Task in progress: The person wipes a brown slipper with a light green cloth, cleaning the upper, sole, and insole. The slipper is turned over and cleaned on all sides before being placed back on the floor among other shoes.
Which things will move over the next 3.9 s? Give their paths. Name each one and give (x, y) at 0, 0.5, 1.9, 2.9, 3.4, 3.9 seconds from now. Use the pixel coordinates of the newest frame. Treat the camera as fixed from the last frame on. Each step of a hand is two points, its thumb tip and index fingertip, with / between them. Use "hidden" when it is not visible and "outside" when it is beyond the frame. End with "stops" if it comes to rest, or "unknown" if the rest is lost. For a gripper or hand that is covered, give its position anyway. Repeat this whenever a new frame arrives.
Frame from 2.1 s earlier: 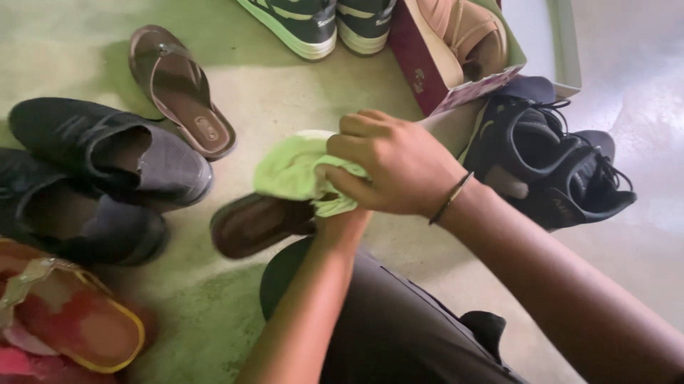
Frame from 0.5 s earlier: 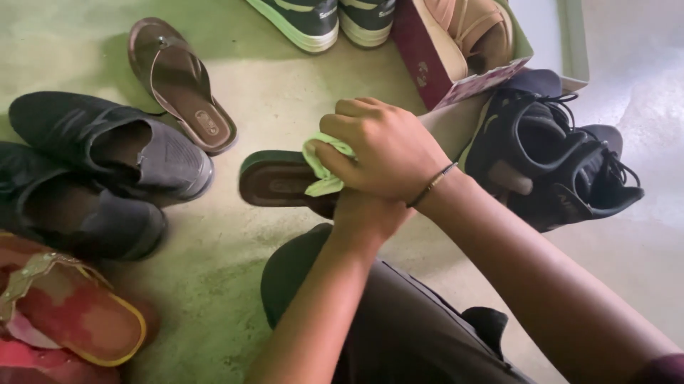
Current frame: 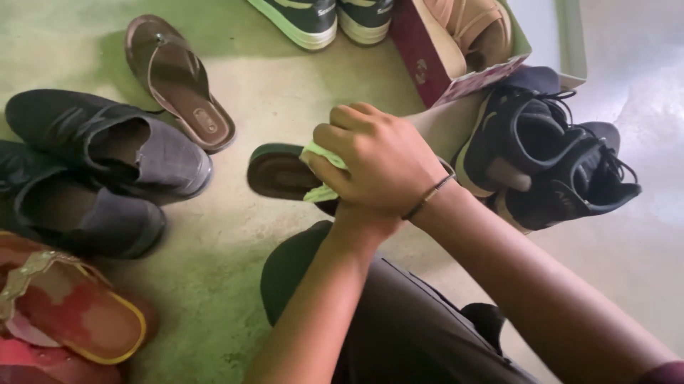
brown thong slipper: (351, 177) (353, 177) (353, 178) (341, 181) (326, 189) (340, 184)
light green cloth: (328, 169) (331, 166) (322, 163) (339, 165) (321, 165) (343, 158)
left hand: (384, 164)/(399, 137) (418, 179)/(416, 143) (400, 176)/(399, 142) (426, 183)/(416, 145) (396, 178)/(390, 141) (393, 177)/(398, 151)
right hand: (314, 159)/(331, 148) (323, 154)/(340, 143) (307, 146)/(324, 137) (337, 151)/(353, 145) (324, 157)/(341, 150) (349, 145)/(362, 140)

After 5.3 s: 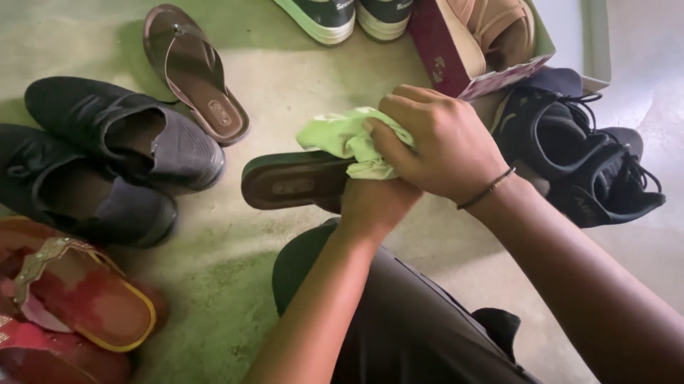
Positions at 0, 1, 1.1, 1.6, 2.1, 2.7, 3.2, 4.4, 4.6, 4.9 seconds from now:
light green cloth: (357, 141) (340, 150) (339, 149) (339, 145) (343, 142) (361, 157) (364, 154) (351, 150) (353, 161) (336, 149)
left hand: (430, 170)/(420, 145) (423, 172)/(409, 154) (416, 179)/(407, 158) (417, 182)/(413, 147) (423, 172)/(418, 141) (395, 163)/(406, 147) (412, 162)/(424, 143) (412, 171)/(415, 143) (415, 171)/(410, 136) (411, 161)/(402, 135)
right hand: (367, 131)/(382, 124) (320, 125)/(341, 124) (332, 131)/(349, 127) (341, 145)/(360, 139) (351, 143)/(368, 138) (356, 141)/(370, 136) (363, 139)/(380, 139) (357, 152)/(370, 142) (353, 148)/(369, 142) (351, 149)/(368, 141)

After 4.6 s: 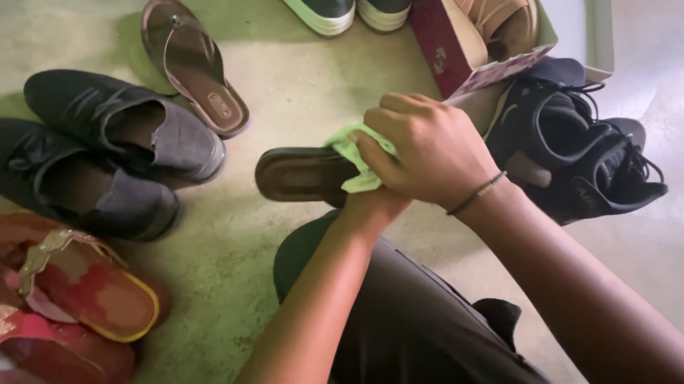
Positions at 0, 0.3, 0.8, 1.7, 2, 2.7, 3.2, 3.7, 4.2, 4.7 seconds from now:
brown thong slipper: (353, 175) (343, 177) (349, 174) (344, 171) (356, 172) (335, 160) (314, 151) (317, 150) (317, 161) (343, 156)
light green cloth: (359, 155) (342, 143) (348, 143) (338, 142) (348, 149) (297, 129) (298, 118) (297, 117) (342, 142) (330, 124)
left hand: (423, 165)/(417, 130) (418, 155)/(409, 128) (418, 165)/(412, 134) (423, 162)/(422, 126) (428, 170)/(437, 140) (290, 122)/(330, 95) (243, 127)/(313, 97) (239, 127)/(309, 96) (280, 123)/(313, 102) (246, 141)/(327, 107)
right hand: (360, 142)/(376, 136) (357, 143)/(374, 135) (365, 143)/(382, 134) (348, 136)/(369, 130) (344, 131)/(360, 124) (327, 127)/(324, 92) (327, 125)/(330, 93) (324, 148)/(327, 105) (359, 122)/(364, 104) (333, 145)/(314, 110)

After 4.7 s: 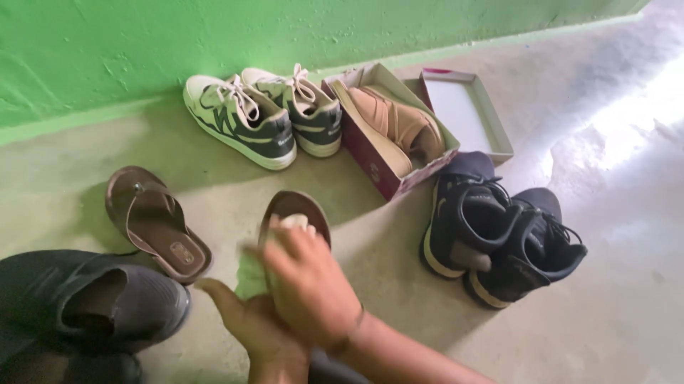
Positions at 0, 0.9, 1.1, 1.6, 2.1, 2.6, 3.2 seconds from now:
brown thong slipper: (291, 272) (294, 274) (294, 272) (289, 270) (292, 261) (296, 257) (240, 230)
light green cloth: (269, 254) (281, 249) (285, 228) (297, 264) (268, 240) (362, 254) (363, 251)
left hand: (197, 283)/(270, 231) (216, 272)/(296, 230) (219, 271)/(295, 226) (212, 277)/(293, 230) (213, 274)/(285, 227) (219, 266)/(280, 220) (162, 203)/(220, 201)
right hand: (276, 270)/(252, 247) (297, 288)/(279, 274) (312, 250)/(292, 232) (292, 315)/(275, 267) (261, 253)/(249, 213) (363, 269)/(356, 240) (352, 274)/(352, 248)

